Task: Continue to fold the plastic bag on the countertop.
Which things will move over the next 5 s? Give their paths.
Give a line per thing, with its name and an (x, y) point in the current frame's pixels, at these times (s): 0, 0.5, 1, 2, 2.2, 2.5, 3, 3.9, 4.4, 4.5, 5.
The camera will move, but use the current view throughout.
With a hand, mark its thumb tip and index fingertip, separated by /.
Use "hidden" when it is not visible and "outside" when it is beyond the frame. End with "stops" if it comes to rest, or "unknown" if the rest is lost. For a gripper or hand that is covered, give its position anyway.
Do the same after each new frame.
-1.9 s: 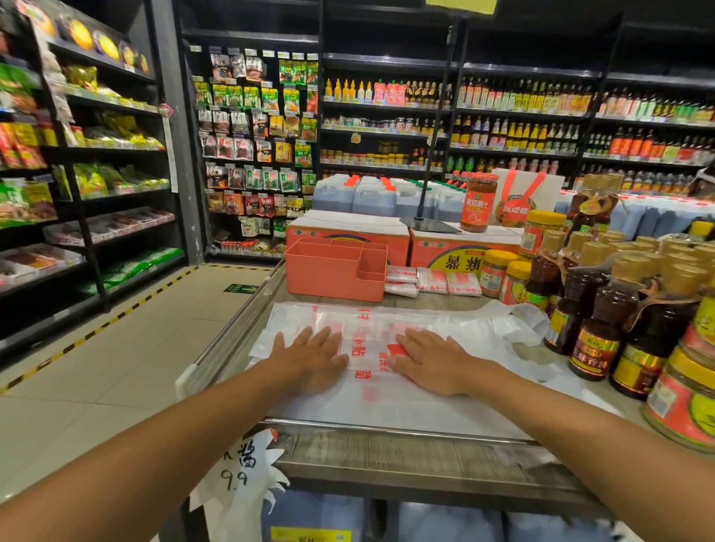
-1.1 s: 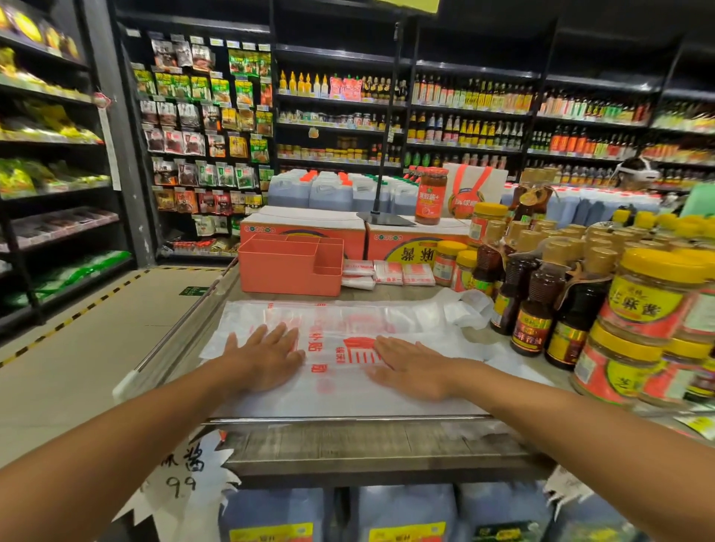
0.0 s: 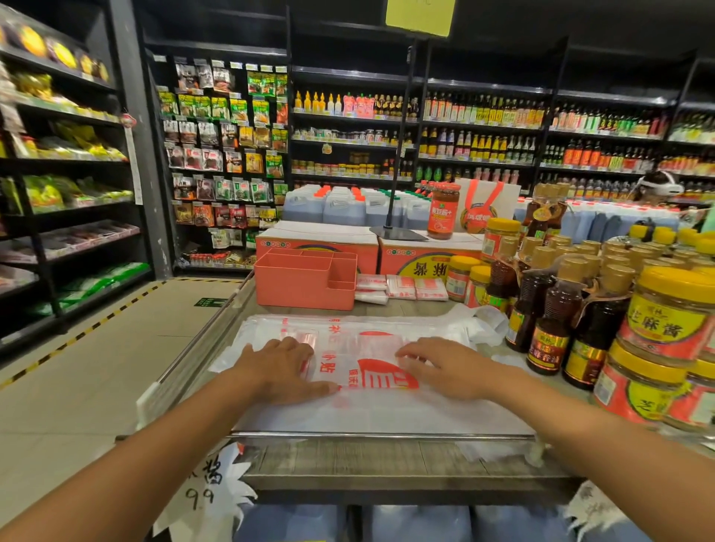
white plastic bag with red print: (369, 360) (372, 360) (371, 356) (370, 356) (371, 351) (368, 341) (366, 338) (365, 343) (369, 342) (368, 343) (353, 340)
left hand: (337, 386)/(311, 351) (337, 388)/(311, 348) (336, 388)/(310, 348) (318, 367)/(314, 345) (306, 363)/(294, 360) (288, 340)/(298, 325) (328, 348)/(335, 316) (319, 366)/(316, 343) (317, 373)/(306, 344) stops
right hand: (404, 362)/(397, 356) (446, 317)/(439, 312) (441, 316)/(447, 316) (394, 388)/(384, 363) (410, 372)/(397, 358) (408, 334)/(400, 331) (398, 326)/(394, 319) (390, 367)/(394, 342) (440, 365)/(463, 341) (437, 363)/(462, 345) (349, 366)/(346, 338)

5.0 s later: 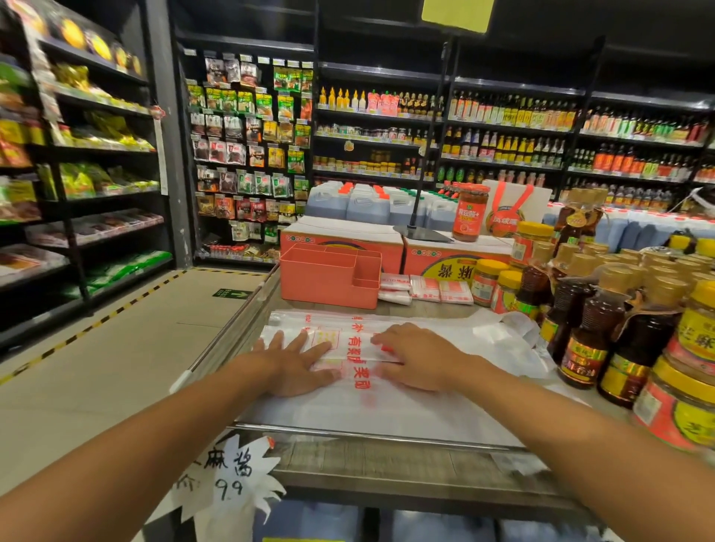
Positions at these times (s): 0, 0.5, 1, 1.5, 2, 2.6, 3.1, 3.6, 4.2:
white plastic bag with red print: (380, 340) (373, 335) (377, 283) (394, 198) (418, 312) (416, 367) (415, 363) (414, 364) (411, 336)
left hand: (341, 373)/(329, 342) (306, 336)/(313, 330) (312, 248)/(248, 217) (397, 233)/(398, 222) (415, 322)/(422, 312) (414, 392)/(414, 384) (414, 382)/(422, 382) (369, 362)/(391, 357) (393, 373)/(392, 355)
right hand: (375, 366)/(372, 337) (362, 344)/(362, 346) (357, 244)/(369, 260) (392, 85)/(385, 88) (413, 238)/(412, 240) (407, 333)/(418, 332) (433, 380)/(418, 359) (435, 384)/(409, 382) (423, 351)/(421, 364)

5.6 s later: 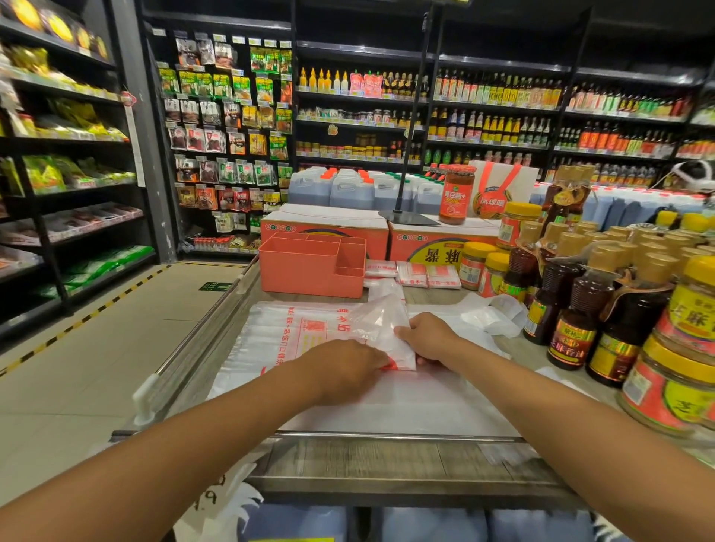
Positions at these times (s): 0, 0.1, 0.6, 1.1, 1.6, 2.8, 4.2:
left hand: (377, 370)/(387, 372) (385, 381)/(391, 365) (390, 395)/(392, 356) (390, 395)/(391, 356) (391, 393)/(392, 356) (391, 394)/(393, 355) (364, 344)/(384, 316)
right hand: (399, 327)/(410, 343) (398, 325)/(409, 343) (401, 355)/(414, 326) (409, 357)/(418, 338) (395, 326)/(374, 315) (395, 356)/(397, 325) (393, 334)/(390, 315)

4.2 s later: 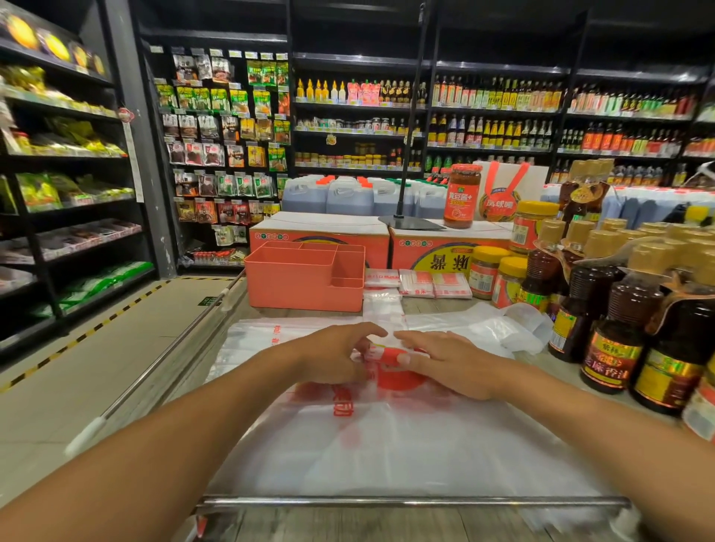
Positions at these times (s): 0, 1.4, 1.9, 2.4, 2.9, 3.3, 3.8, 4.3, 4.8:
left hand: (364, 368)/(386, 333) (375, 363)/(364, 322) (378, 362)/(366, 317) (375, 355)/(364, 310) (374, 353)/(378, 324) (378, 360)/(378, 329) (376, 362)/(378, 327) (365, 347)/(381, 335) (361, 347)/(378, 327)
right hand: (397, 355)/(393, 332) (408, 346)/(410, 331) (405, 349)/(401, 338) (407, 348)/(401, 336) (402, 353)/(399, 341) (401, 351)/(397, 335) (396, 351)/(395, 338) (415, 351)/(401, 341) (412, 340)/(407, 323)

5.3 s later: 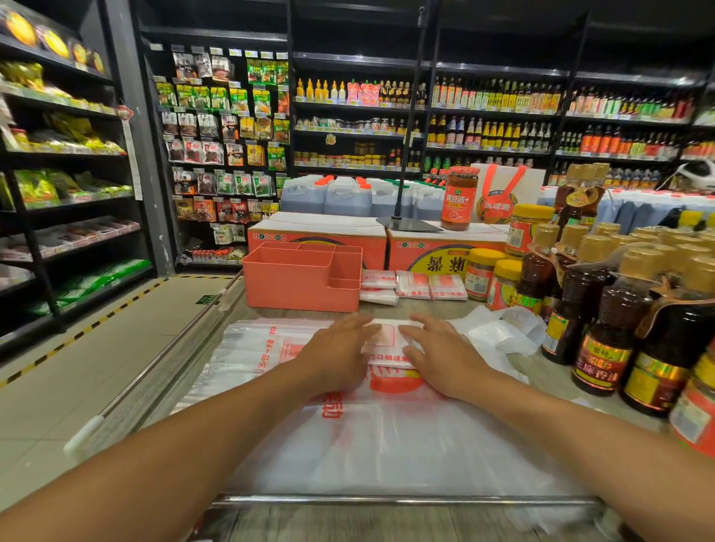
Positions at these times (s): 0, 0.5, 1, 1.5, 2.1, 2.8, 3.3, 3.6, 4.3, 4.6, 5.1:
white plastic bag with red print: (388, 344) (391, 349) (394, 346) (396, 342) (409, 283) (380, 274) stops
left hand: (368, 351)/(380, 319) (387, 366)/(392, 339) (387, 363)/(387, 332) (386, 367)/(387, 330) (376, 354)/(366, 322) (379, 362)/(369, 330) (380, 363)/(370, 331) (379, 362)/(369, 332) (366, 353)/(375, 341) (328, 403)/(335, 407) (311, 449)/(330, 413)
right hand: (405, 344)/(399, 324) (398, 355)/(400, 331) (408, 334)/(412, 332) (409, 340)/(416, 335) (428, 287)/(434, 276) (396, 271)/(393, 269) (394, 277)/(394, 271) (395, 276)/(398, 270) (409, 350)/(403, 343) (444, 455)/(430, 418) (441, 453)/(430, 418)

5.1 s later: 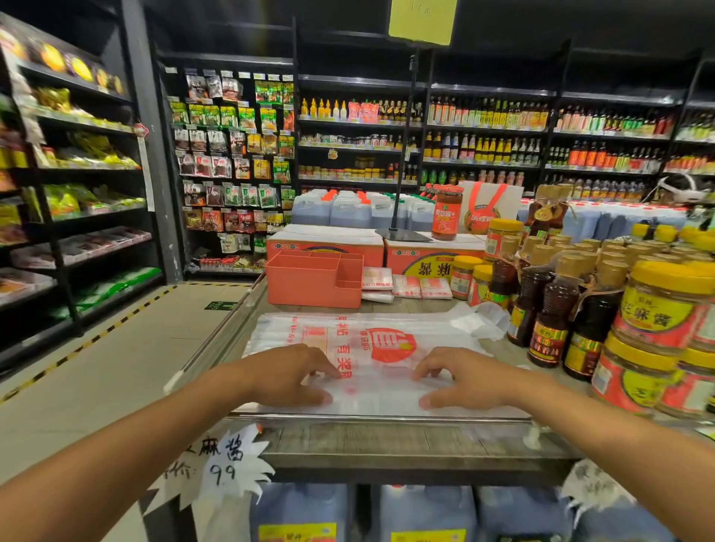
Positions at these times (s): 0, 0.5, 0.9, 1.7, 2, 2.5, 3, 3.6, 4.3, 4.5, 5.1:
white plastic bag with red print: (378, 358) (377, 350) (376, 348) (372, 345) (367, 345) (370, 349) (376, 347) (375, 347) (372, 346) (373, 346) (370, 352)
left hand: (328, 396)/(340, 375) (302, 351)/(298, 362) (276, 347)/(282, 333) (278, 354)/(284, 306) (329, 362)/(337, 334) (334, 379)/(343, 357) (334, 366)/(329, 347) (327, 362)/(317, 360) (303, 337)/(317, 320) (305, 332)/(315, 310) (305, 349)/(312, 331)
right hand: (420, 399)/(414, 379) (446, 352)/(446, 363) (448, 342)/(444, 336) (434, 345)/(432, 331) (382, 354)/(375, 340) (382, 382)/(379, 356) (434, 366)/(435, 350) (424, 358)/(423, 361) (419, 336)/(410, 329) (413, 334)/(405, 325) (399, 343)/(403, 331)

